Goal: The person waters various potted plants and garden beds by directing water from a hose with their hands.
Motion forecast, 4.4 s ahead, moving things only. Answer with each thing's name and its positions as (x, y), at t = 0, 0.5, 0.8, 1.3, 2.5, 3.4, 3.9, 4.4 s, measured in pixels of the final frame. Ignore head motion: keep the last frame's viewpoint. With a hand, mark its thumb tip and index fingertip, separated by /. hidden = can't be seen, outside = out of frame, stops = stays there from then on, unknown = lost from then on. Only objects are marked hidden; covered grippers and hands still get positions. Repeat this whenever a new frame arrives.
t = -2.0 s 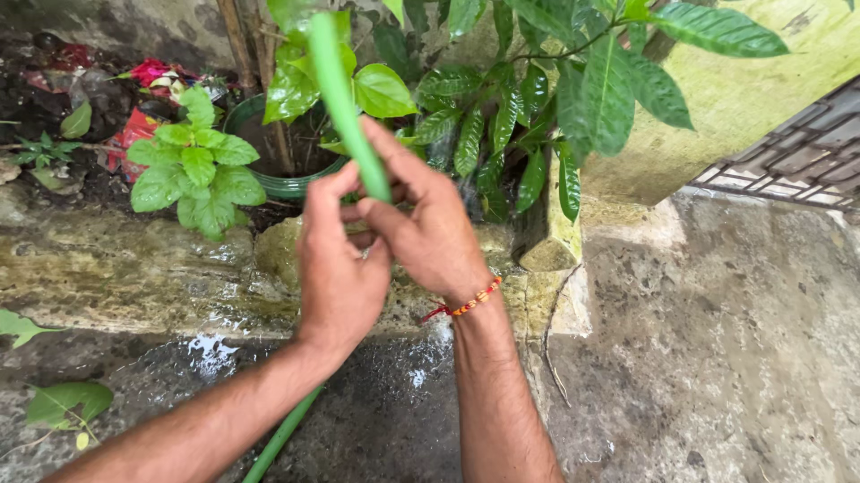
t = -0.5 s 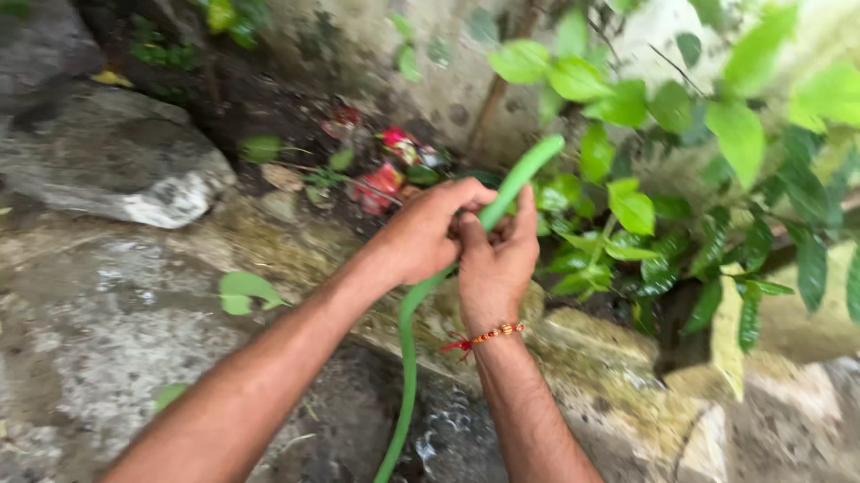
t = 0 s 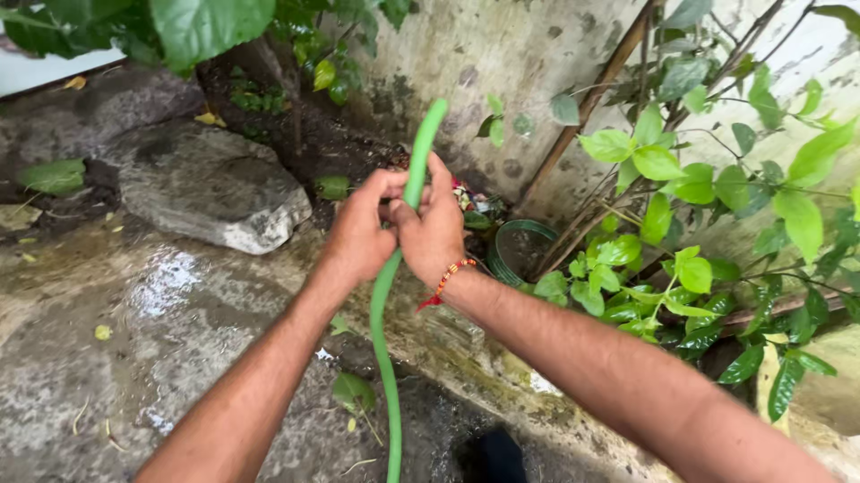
green garden hose: (383, 284) (316, 299) (324, 298) (322, 125) (350, 99) (343, 75) (360, 60) (367, 67)
left hand: (407, 220)/(416, 179) (324, 231)/(319, 197) (315, 224)/(305, 187) (326, 125)/(315, 113) (359, 129)/(340, 93) (342, 108)/(339, 73) (367, 105)/(350, 57) (378, 117)/(351, 55)
right hand: (399, 208)/(426, 152) (307, 223)/(326, 164) (303, 213)/(310, 155) (312, 108)/(314, 104) (347, 119)/(340, 57) (337, 94)/(338, 37) (361, 88)/(355, 24) (367, 100)/(354, 9)

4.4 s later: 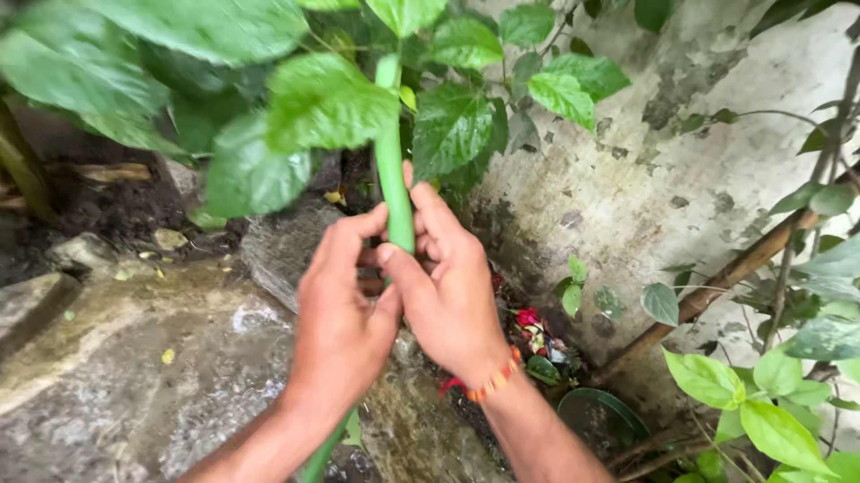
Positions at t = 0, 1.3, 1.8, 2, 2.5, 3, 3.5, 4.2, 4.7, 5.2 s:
green garden hose: (400, 228) (373, 304) (366, 291) (374, 299) (363, 312) (456, 58) (435, 67) (353, 350) (344, 377) (363, 297)
left hand: (399, 274)/(387, 215) (410, 191)/(406, 149) (421, 177)/(424, 140) (415, 182)/(406, 134) (405, 192)/(395, 151) (449, 145)/(447, 76) (433, 145)/(422, 76) (398, 220)/(391, 169) (404, 252)/(409, 192) (408, 186)/(403, 126)
right hand: (390, 258)/(406, 176) (401, 168)/(419, 95) (409, 163)/(434, 106) (403, 168)/(428, 101) (395, 171)/(408, 104) (433, 113)/(475, 38) (415, 120)/(447, 35) (390, 194)/(411, 135) (401, 224)/(427, 165) (403, 163)/(431, 98)

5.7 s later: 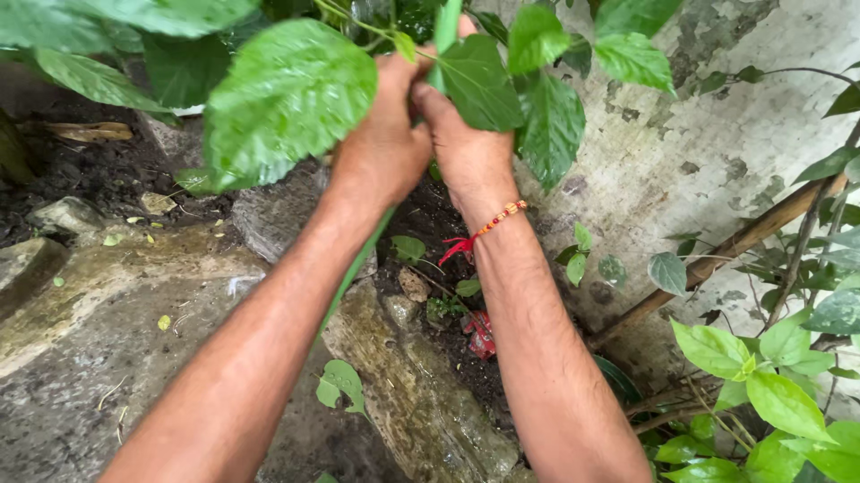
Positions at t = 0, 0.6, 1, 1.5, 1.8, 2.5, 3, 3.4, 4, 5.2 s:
green garden hose: (365, 251) (371, 266) (435, 159) (443, 183) (419, 192) (413, 200) (450, 180) (392, 181) (426, 119) (433, 91)
left hand: (432, 111)/(441, 44) (424, 130)/(419, 81) (417, 197)/(424, 155) (431, 211)/(437, 177) (410, 225)/(412, 192) (406, 233)/(406, 194) (436, 211)/(443, 175) (395, 210)/(382, 176) (416, 162)/(411, 115) (418, 139)/(423, 74)
right hand: (417, 88)/(465, 9) (413, 114)/(428, 47) (417, 180)/(423, 157) (428, 199)/(426, 184) (408, 213)/(424, 163) (403, 218)/(417, 161) (439, 201)/(458, 150) (392, 203)/(390, 146) (414, 151)/(446, 91) (417, 113)/(446, 48)

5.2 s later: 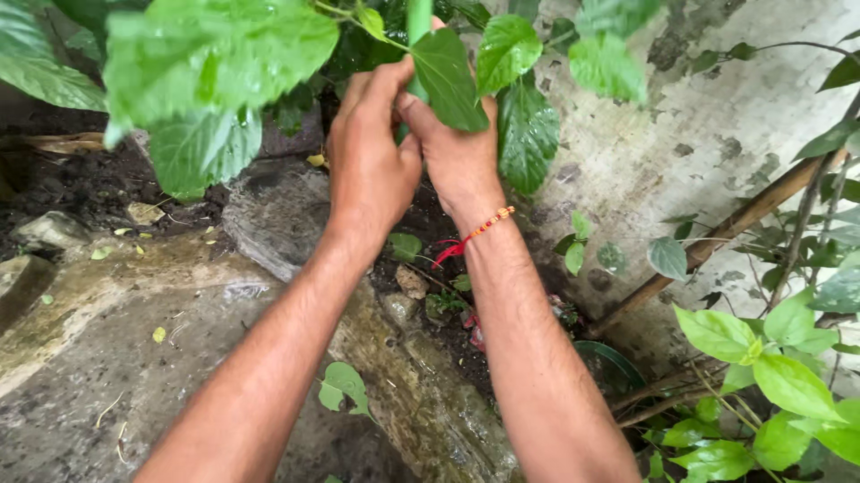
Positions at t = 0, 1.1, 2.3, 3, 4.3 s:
green garden hose: (418, 83) (166, 330) outside outside outside
left hand: (406, 134)/(406, 66) (164, 193)/(134, 137) outside outside outside
right hand: (403, 107)/(428, 38) (159, 170)/(170, 94) outside outside outside

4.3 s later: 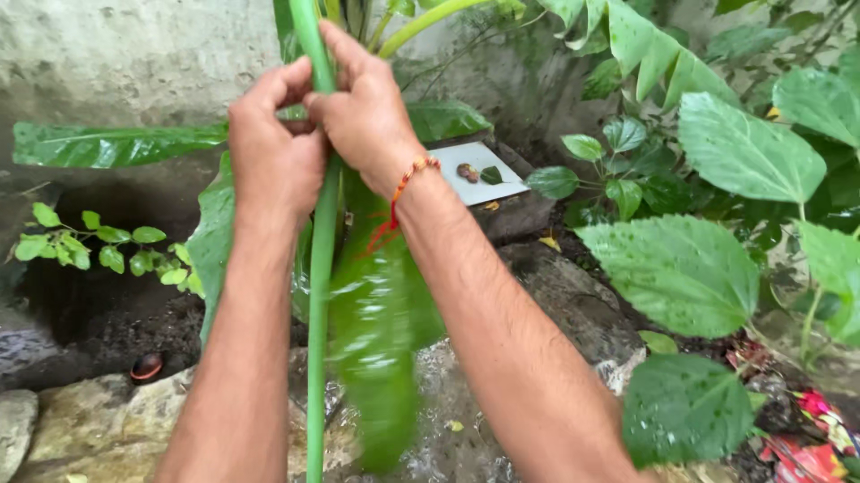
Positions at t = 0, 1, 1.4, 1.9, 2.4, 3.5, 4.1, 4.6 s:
green garden hose: (324, 235) (297, 308) (280, 312) (270, 273) (306, 271) (272, 253) (326, 236) (324, 247)
left hand: (334, 107)/(326, 54) (299, 204)/(287, 158) (275, 211)/(242, 170) (282, 132)/(273, 80) (320, 115)/(313, 74) (281, 133)/(271, 83) (341, 103)/(333, 50) (326, 131)/(316, 83)
right hand: (310, 97)/(324, 14) (284, 189)/(296, 122) (241, 204)/(220, 148) (261, 117)/(273, 34) (298, 105)/(292, 61) (263, 122)/(265, 54) (316, 83)/(331, 3) (307, 120)/(304, 50)

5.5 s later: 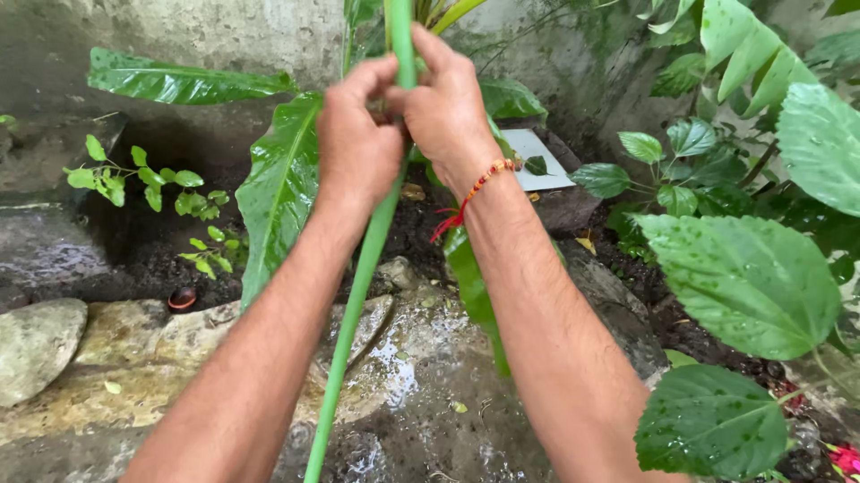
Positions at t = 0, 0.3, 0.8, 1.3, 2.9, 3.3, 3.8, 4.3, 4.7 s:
green garden hose: (375, 239) (357, 240) (334, 245) (338, 252) (316, 287) (333, 276) (336, 282) (313, 307) (235, 372)
left hand: (402, 106)/(407, 58) (411, 75)/(422, 36) (380, 82)/(390, 40) (383, 69)/(384, 43) (342, 128)/(339, 119) (363, 137)/(361, 107) (371, 113)/(362, 85) (341, 151)/(328, 148) (292, 165)/(276, 150)
right hand: (389, 98)/(393, 32) (406, 54)/(410, 21) (372, 60)/(376, 27) (379, 50)/(382, 37) (340, 110)/(343, 123) (343, 118)/(345, 103) (345, 99)/(346, 96) unknown

